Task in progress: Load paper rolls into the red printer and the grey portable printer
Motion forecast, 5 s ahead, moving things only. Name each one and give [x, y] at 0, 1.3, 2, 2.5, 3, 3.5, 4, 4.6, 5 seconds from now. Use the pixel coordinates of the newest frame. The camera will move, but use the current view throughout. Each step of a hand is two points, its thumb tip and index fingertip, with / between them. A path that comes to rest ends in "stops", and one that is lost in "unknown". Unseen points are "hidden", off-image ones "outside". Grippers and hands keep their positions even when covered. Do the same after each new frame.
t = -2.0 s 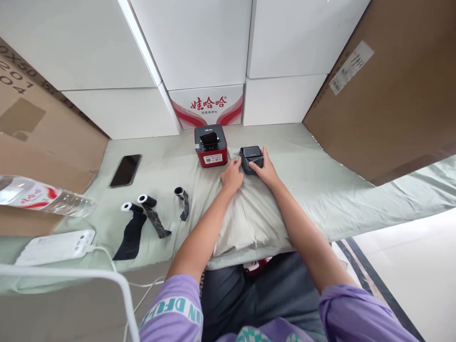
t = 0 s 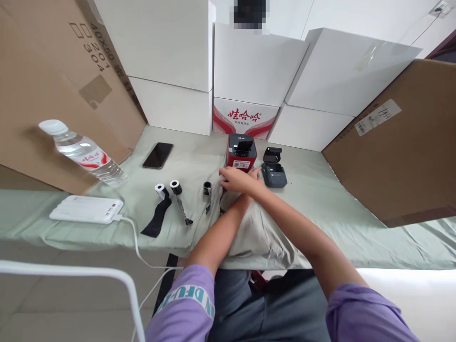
paper roll with wide black tail: [162, 192] [294, 151] [287, 161] [286, 162] [282, 164] [277, 167] [278, 167] [280, 160] [282, 163]
left hand: [258, 174]/[259, 175] [258, 179]/[264, 170] [264, 180]/[268, 169] [273, 180]/[269, 186] [278, 186]/[269, 191] [279, 188]/[270, 192] [278, 185]/[271, 191] [261, 166]/[260, 168] [260, 167]/[259, 170]
right hand: [224, 180]/[224, 178] [290, 156]/[292, 149] [286, 162]/[286, 156] [283, 163]/[286, 159] [279, 166]/[278, 158] [277, 167]/[272, 159] [277, 167]/[278, 161] [284, 163]/[281, 161] [288, 162]/[283, 159]

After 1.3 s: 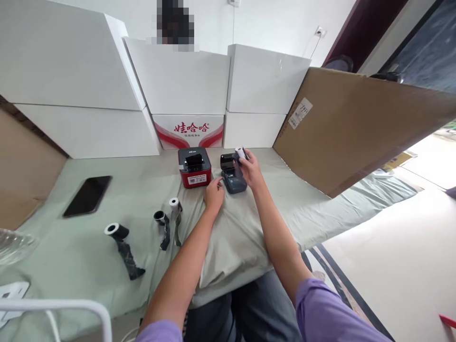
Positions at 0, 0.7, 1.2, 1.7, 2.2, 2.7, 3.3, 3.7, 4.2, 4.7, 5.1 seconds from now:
paper roll with wide black tail: [241, 156] [240, 165] [240, 166] [236, 169] [233, 172] [234, 172] [232, 166] [234, 169] [239, 167] [236, 166] [226, 173]
left hand: [218, 190]/[222, 179] [225, 189]/[226, 177] [231, 187]/[230, 194] [238, 192]/[230, 199] [238, 193]/[231, 200] [237, 191]/[232, 199] [216, 177]/[216, 178] [216, 178]/[216, 181] [217, 179]/[218, 181] [219, 179]/[219, 181] [226, 180]/[220, 178]
right hand: [237, 162]/[239, 153] [239, 166]/[239, 159] [237, 168]/[240, 163] [236, 171]/[233, 163] [234, 173]/[228, 165] [234, 173]/[233, 166] [235, 169]/[234, 167] [238, 167]/[234, 164] [239, 164]/[236, 160] [230, 168]/[235, 163] [227, 170]/[229, 168]

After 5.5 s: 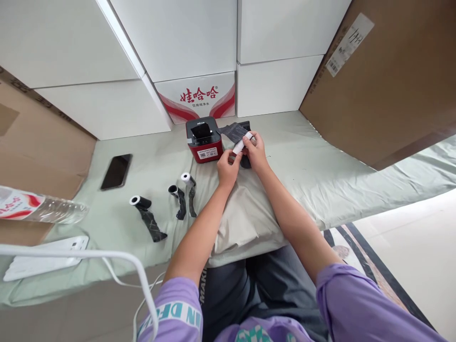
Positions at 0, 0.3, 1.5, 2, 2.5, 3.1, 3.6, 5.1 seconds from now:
paper roll with wide black tail: [242, 144] [242, 144] [241, 145] [280, 128] [271, 141] [271, 138] [270, 132] [246, 143]
left hand: [241, 152]/[237, 154] [242, 153]/[237, 156] [240, 154]/[235, 150] [233, 151]/[228, 149] [234, 150]/[230, 150] [234, 150]/[231, 150] [232, 151]/[230, 150] [246, 162]/[249, 160]
right hand: [244, 135]/[247, 137] [244, 135]/[246, 137] [242, 137]/[245, 137] [271, 127]/[276, 121] [265, 140]/[267, 139] [269, 140]/[272, 127] [269, 128]/[274, 120] [249, 146]/[241, 141]

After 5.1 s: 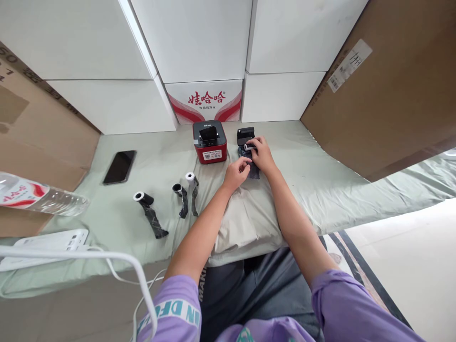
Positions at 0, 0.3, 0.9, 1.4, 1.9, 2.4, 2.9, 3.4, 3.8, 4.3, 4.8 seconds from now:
grey portable printer: [247, 150] [247, 150] [247, 150] [247, 150] [247, 150] [252, 156] stops
left hand: [249, 166]/[252, 164] [249, 166]/[252, 163] [247, 166]/[250, 163] [247, 166]/[250, 160] [246, 166]/[251, 162] [241, 164]/[246, 163] [239, 163]/[244, 161] [238, 162]/[242, 161] [238, 162]/[241, 160] [237, 162]/[240, 159] [236, 167]/[239, 150]
right hand: [253, 150]/[245, 145] [250, 149]/[244, 146] [264, 140]/[262, 142] [267, 139]/[262, 144] [275, 137]/[268, 139] [248, 144]/[243, 140] [251, 158]/[248, 150] [245, 159]/[245, 154] [244, 160]/[246, 151] [243, 165]/[247, 151] [243, 167]/[261, 148]

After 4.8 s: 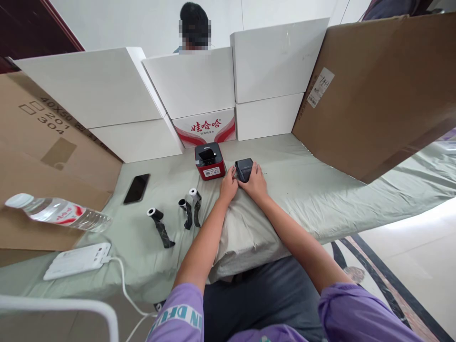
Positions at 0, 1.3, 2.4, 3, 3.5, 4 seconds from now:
grey portable printer: [244, 170] [247, 181] [239, 183] stops
paper roll with wide black tail: hidden hidden [246, 170] [237, 156] [159, 190] [159, 189]
left hand: [234, 180]/[235, 165] [235, 184]/[230, 170] [234, 185]/[229, 170] [235, 184]/[232, 172] [235, 185]/[232, 175] [234, 185]/[234, 176]
right hand: [240, 179]/[255, 161] [240, 184]/[254, 166] [246, 167]/[246, 165] [233, 159]/[237, 155] [160, 192]/[154, 185] [160, 191]/[155, 185]

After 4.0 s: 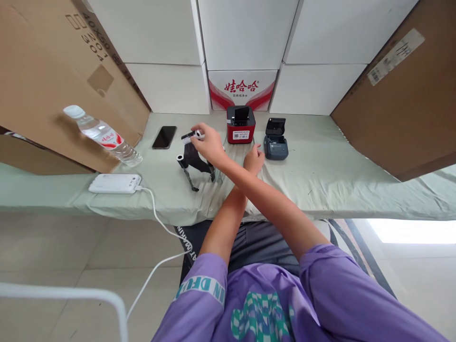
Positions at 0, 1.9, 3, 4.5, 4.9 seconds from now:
paper roll with wide black tail: [195, 135] [196, 161] stops
white paper roll with grey tail: hidden [273, 131] [274, 144] hidden hidden
left hand: [260, 153]/[262, 145] [265, 157]/[265, 150] [265, 157]/[265, 148] [231, 129]/[232, 122] [226, 122]/[229, 123]
right hand: [195, 137]/[190, 131] [270, 136]/[267, 129] [279, 136]/[273, 137] [249, 164]/[245, 166] [251, 162]/[248, 165]

